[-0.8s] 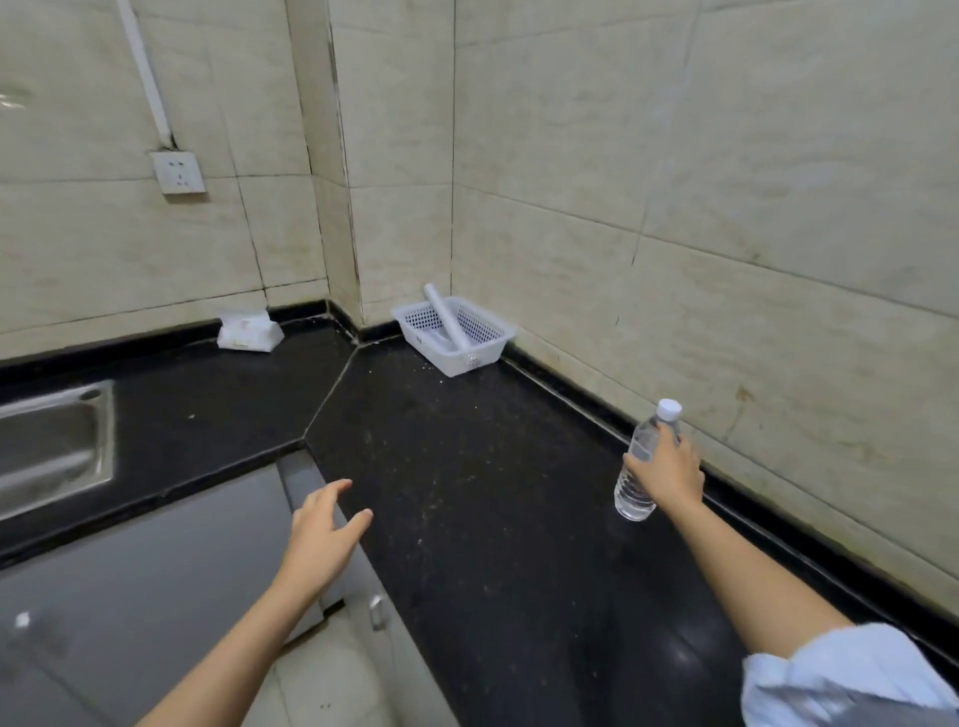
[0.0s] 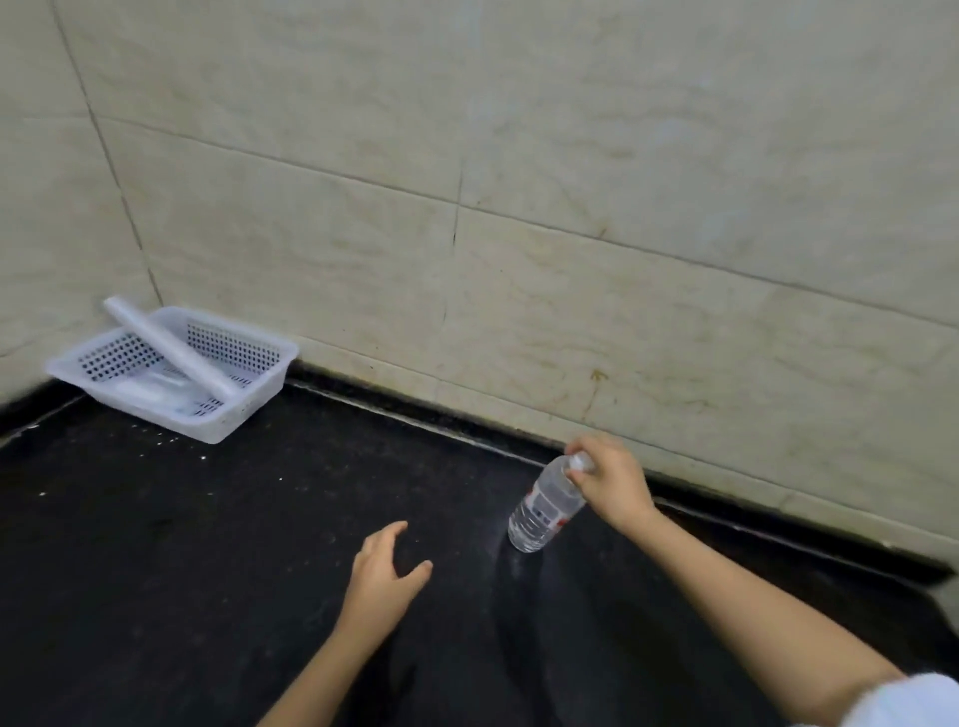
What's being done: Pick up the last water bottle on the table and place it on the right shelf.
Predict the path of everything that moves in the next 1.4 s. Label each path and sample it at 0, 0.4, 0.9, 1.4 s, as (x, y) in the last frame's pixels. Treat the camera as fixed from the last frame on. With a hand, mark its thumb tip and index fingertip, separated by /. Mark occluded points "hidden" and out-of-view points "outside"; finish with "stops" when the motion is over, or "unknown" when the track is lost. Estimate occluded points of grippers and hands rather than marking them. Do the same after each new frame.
clear water bottle with white cap: (548, 502) (649, 584) outside outside
left hand: (427, 561)/(403, 519) (657, 645)/(623, 537) outside unknown
right hand: (576, 475)/(568, 461) (677, 531)/(704, 502) outside outside

